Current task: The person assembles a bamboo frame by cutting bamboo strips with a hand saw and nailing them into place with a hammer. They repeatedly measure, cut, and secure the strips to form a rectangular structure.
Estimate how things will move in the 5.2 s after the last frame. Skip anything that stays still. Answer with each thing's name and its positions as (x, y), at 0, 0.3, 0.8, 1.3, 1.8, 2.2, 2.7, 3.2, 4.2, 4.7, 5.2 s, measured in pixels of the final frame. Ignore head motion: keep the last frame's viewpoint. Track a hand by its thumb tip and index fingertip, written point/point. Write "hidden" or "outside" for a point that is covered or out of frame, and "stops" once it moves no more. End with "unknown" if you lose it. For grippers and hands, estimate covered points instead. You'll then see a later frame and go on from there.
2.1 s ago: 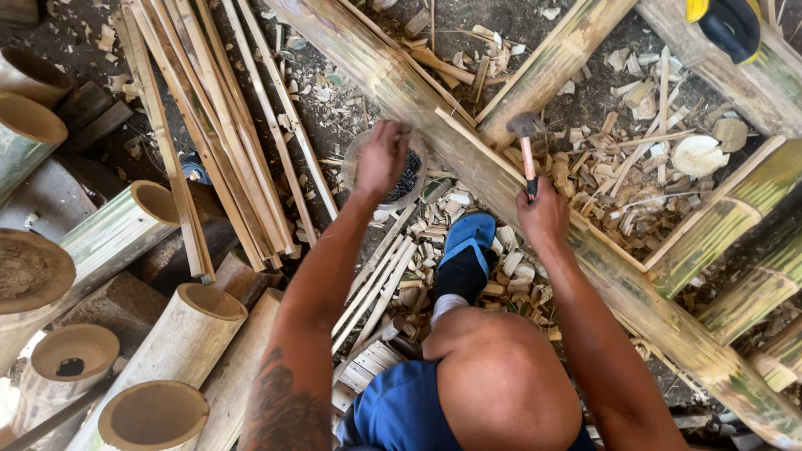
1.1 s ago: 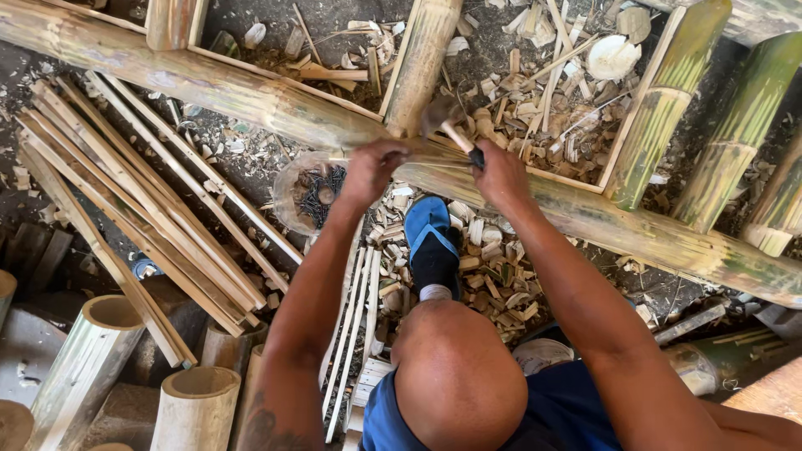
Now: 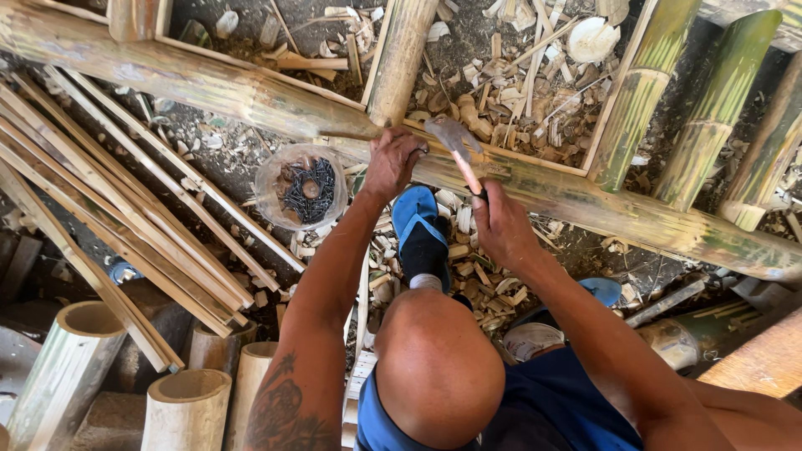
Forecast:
claw hammer: (465, 167) (460, 163) (489, 188) (513, 166) (513, 152) (489, 146) (495, 142) (506, 147) (526, 151) (521, 168) (535, 170)
thin bamboo strip: (424, 152) (422, 148) (421, 151) (436, 155) (451, 154) (411, 146) (398, 145) (398, 145) (410, 151) (400, 150) (405, 147)
left hand: (422, 155)/(423, 148) (422, 154)/(423, 147) (423, 151)/(425, 144) (452, 163)/(456, 148) (452, 160)/(454, 145) (399, 153)/(405, 141) (321, 188)/(306, 192) (300, 188)/(298, 191) (481, 166)/(478, 161) stops
right hand: (474, 199)/(479, 189) (473, 202)/(475, 199) (485, 197)/(481, 186) (520, 204)/(525, 196) (516, 189)/(520, 192) (480, 179)/(492, 160) (482, 169)/(491, 162) (492, 167)/(496, 167) (525, 188)/(524, 180) (530, 207)/(534, 191) (540, 206)/(541, 187)

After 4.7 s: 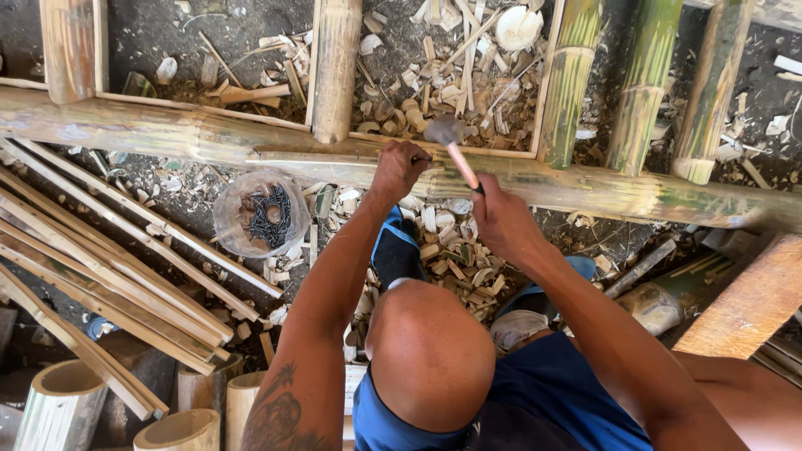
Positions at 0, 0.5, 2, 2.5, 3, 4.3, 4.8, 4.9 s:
claw hammer: (459, 158) (471, 158) outside outside outside (381, 151) (389, 156) (378, 150)
thin bamboo strip: (358, 159) (363, 156) (372, 47) (373, 43) (376, 48) stops
left hand: (429, 162)/(426, 157) (428, 164)/(425, 159) (355, 120)/(363, 111) (357, 121)/(359, 118) (360, 121)/(361, 120) (372, 77)/(323, 6) stops
right hand: (473, 194)/(476, 178) (481, 192)/(481, 173) (485, 19)/outside outside outside (391, 173)/(396, 165) (389, 170)/(396, 158) (387, 175)/(396, 170)

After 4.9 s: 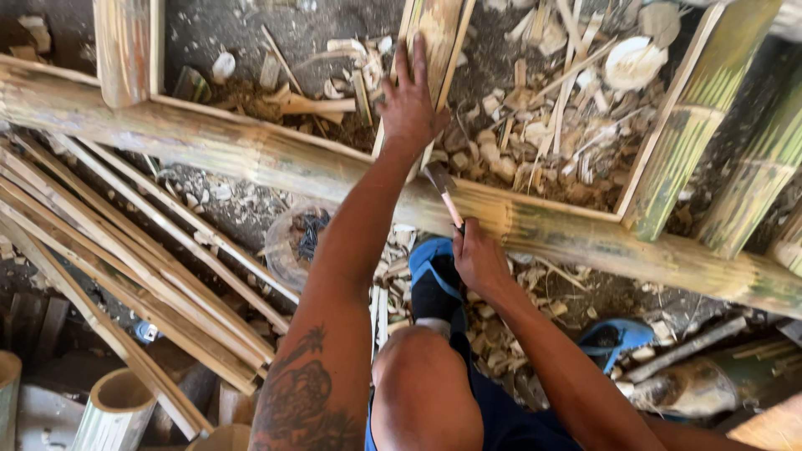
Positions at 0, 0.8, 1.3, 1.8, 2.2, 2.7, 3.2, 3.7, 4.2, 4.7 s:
claw hammer: (450, 205) (449, 194) (477, 184) (487, 197) (512, 199) (467, 202) (521, 206) (472, 193) (502, 154) outside
thin bamboo strip: (451, 65) (454, 65) (452, 67) (453, 63) (455, 59) (458, 56) (455, 56) (455, 59) (462, 40) (456, 50)
left hand: (448, 117)/(413, 38) (452, 111)/(412, 45) (456, 105)/(408, 47) (444, 113)/(410, 44) (446, 114)/(410, 45) (446, 111)/(411, 43) (444, 113)/(408, 44) (444, 111)/(409, 44) (461, 79)/(422, 9) (478, 5)/outside
right hand: (456, 236)/(467, 230) (457, 230)/(460, 216) (476, 193)/(462, 190) (496, 202)/(481, 205) (505, 198)/(483, 199) (477, 208)/(472, 213) (511, 210)/(499, 207) (466, 204)/(458, 207) (500, 168)/(488, 172) (523, 18)/(521, 22)

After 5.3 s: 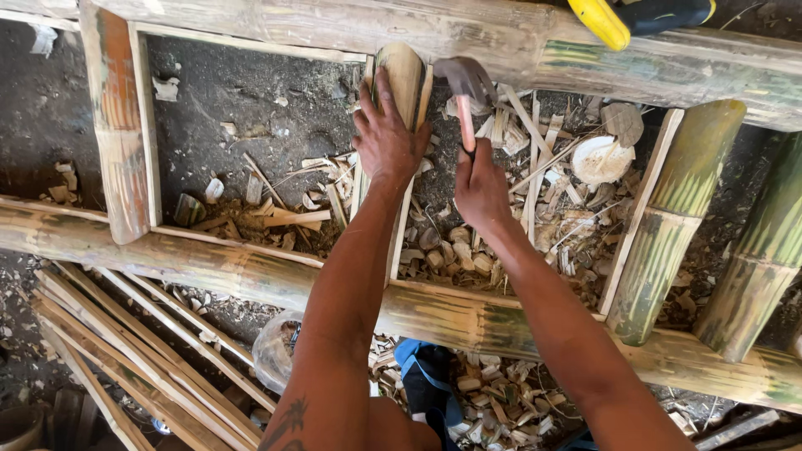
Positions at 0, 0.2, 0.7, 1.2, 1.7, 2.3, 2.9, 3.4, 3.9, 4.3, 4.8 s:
claw hammer: (466, 120) (476, 135) (517, 159) (510, 158) (481, 98) (492, 94) (512, 182) (508, 149) (485, 148) (484, 156) (543, 185)
right hand: (461, 149)/(463, 147) (480, 161)/(468, 159) (503, 157)/(487, 160) (505, 190)/(509, 183) (485, 120)/(496, 105) (475, 125)/(488, 112) (495, 178)/(485, 168) (499, 163)/(483, 156) (498, 173)/(479, 177) (478, 175)/(467, 171) (507, 172)/(500, 164)

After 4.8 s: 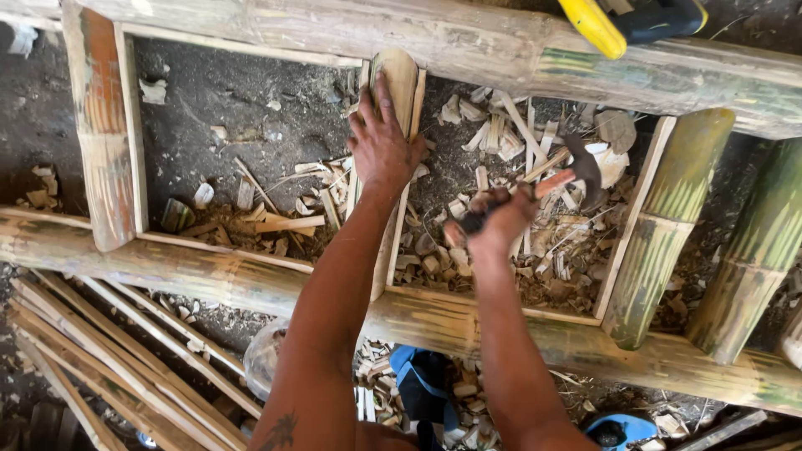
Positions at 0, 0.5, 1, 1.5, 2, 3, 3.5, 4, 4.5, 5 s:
claw hammer: (539, 192) (460, 160) (455, 141) (502, 278) (465, 256) (444, 261) hidden hidden hidden outside
left hand: (420, 144)/(372, 75) (422, 142)/(373, 70) (417, 138)/(372, 67) (412, 155)/(366, 96) (414, 154)/(367, 100) (409, 160)/(364, 102) (285, 355)/(289, 343) (340, 422)/(341, 417) (327, 448)/(315, 424) (421, 348)/(441, 336)
right hand: (503, 178)/(496, 170) (454, 174)/(445, 170) (446, 162)/(442, 158) (489, 267)/(481, 272) (462, 261)/(449, 256) (438, 272)/(426, 273) (506, 390)/(495, 369) (494, 434)/(485, 410) (494, 419)/(494, 401) (604, 382)/(618, 371)

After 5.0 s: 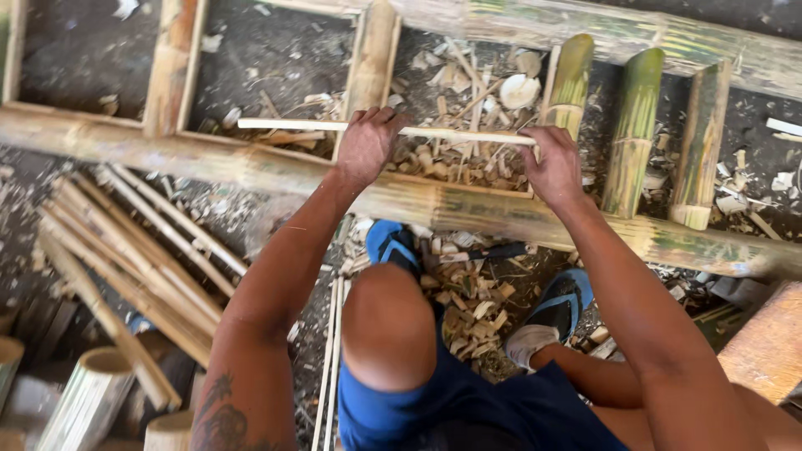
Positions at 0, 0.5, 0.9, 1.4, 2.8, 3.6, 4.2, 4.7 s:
hand saw with yellow and black handle: outside outside outside outside outside outside outside (544, 43)
long thin bamboo strip: (391, 130) (490, 57) (517, 22) outside outside outside outside outside
left hand: (394, 133)/(407, 120) (470, 79)/(495, 65) (488, 51)/(522, 32) (524, 46)/(538, 23) (548, 52)/(545, 37) (430, 2)/(420, 7) outside outside
right hand: (519, 149)/(523, 128) (572, 99)/(588, 82) (578, 65)/(613, 44) (576, 41)/(605, 25) (577, 38)/(609, 21) (523, 9)/outside (554, 20)/(558, 4) (553, 60)/(553, 50)

